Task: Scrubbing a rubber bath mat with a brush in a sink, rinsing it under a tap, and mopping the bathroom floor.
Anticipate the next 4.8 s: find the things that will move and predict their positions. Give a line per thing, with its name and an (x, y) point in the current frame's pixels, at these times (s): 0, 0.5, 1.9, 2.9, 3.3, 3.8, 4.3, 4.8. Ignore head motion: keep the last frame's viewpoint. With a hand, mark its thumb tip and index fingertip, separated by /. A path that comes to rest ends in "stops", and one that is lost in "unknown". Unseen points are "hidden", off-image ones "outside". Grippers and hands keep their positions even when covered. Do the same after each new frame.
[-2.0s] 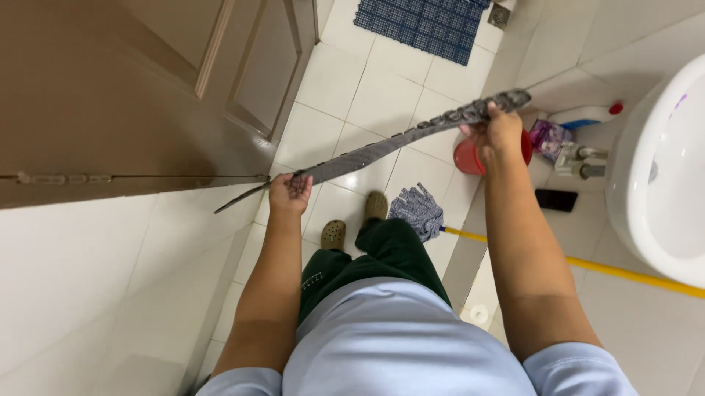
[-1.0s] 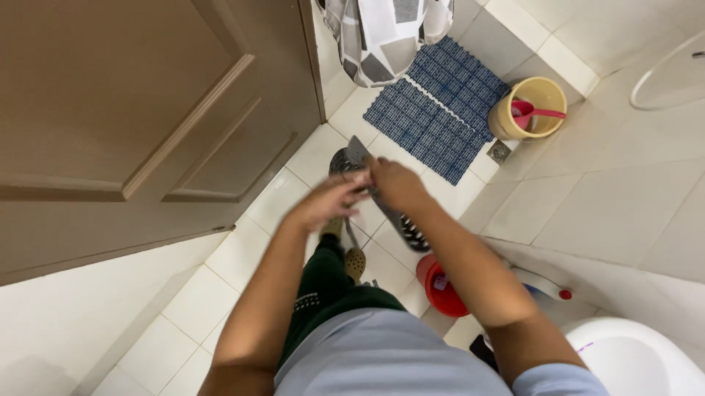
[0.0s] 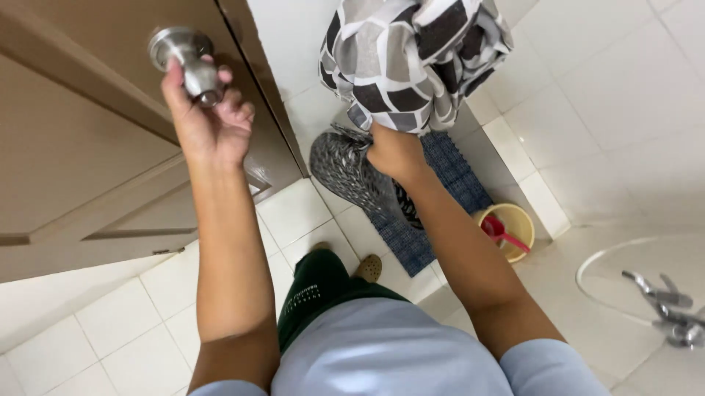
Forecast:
grey perforated rubber bath mat: (358, 176) (373, 156) (412, 186) (382, 249) (379, 279) (376, 297) (392, 309) (428, 330)
brown panelled door: (116, 137) (115, 219) outside outside outside outside stops
left hand: (170, 67)/(205, 69) (89, 160)/(155, 139) outside outside outside (411, 269)/(367, 323) (403, 342)/(387, 352) outside
right hand: (378, 144)/(372, 123) (375, 97)/(360, 78) (402, 129)/(359, 108) (389, 218)/(375, 224) (384, 244)/(372, 257) (385, 276)/(373, 293) (391, 319)/(383, 326) (398, 369)/(388, 377)

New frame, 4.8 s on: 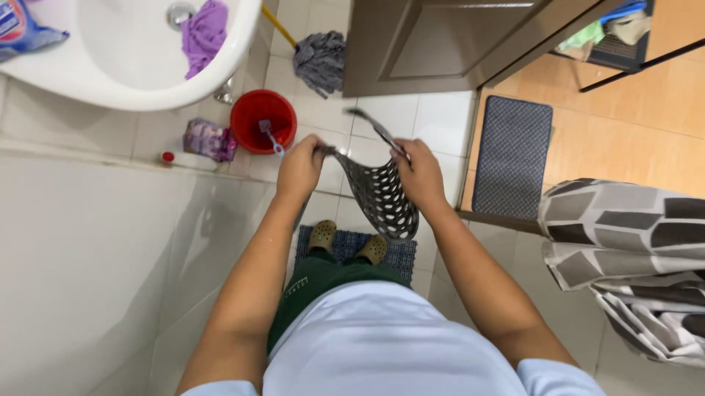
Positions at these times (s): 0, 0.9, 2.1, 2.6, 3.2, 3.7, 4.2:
grey perforated rubber bath mat: (383, 200) (180, 43) (169, 3) stops
string mop with yellow handle: (275, 24) (275, 24) (275, 24) (275, 24) outside (304, 58) (344, 120)
left hand: (320, 152)/(321, 147) (110, 101)/(67, 108) outside outside outside (334, 11)/(324, 22) (375, 137)/(378, 129)
right hand: (398, 157)/(394, 145) (184, 145)/(144, 124) (349, 37)/outside outside outside (359, 92)/(371, 52) (388, 158)/(398, 165)

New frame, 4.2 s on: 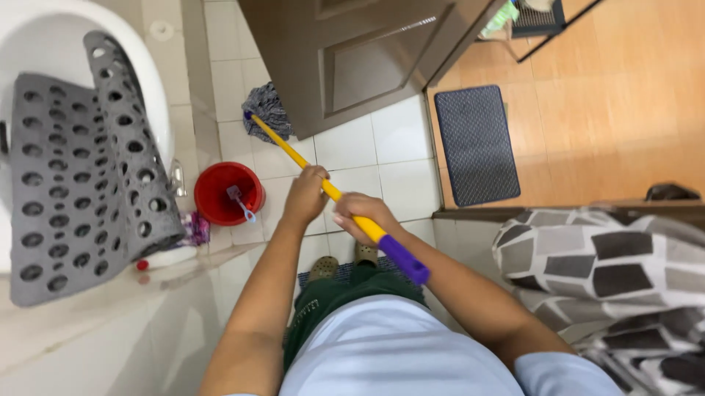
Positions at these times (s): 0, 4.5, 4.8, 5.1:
string mop with yellow handle: (303, 164) (441, 326) (427, 293) (385, 283)
left hand: (327, 187)/(326, 179) (463, 392)/(465, 391) (454, 333)/(468, 330) (419, 313)/(424, 298)

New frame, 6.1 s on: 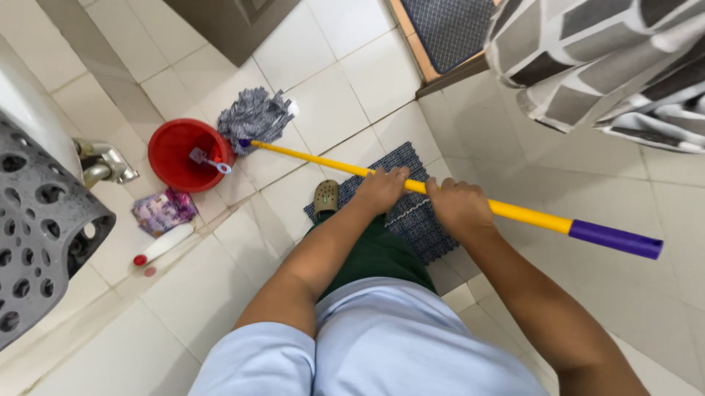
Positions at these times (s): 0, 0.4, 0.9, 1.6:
string mop with yellow handle: (380, 176) (440, 194) (521, 211) (543, 201)
left hand: (409, 189)/(403, 177) (482, 223)/(486, 209) (611, 269)/(611, 246) (625, 231)/(631, 213)
right hand: (443, 198)/(438, 184) (518, 242)/(525, 227) (649, 290)/(664, 273) (682, 243)/(688, 223)

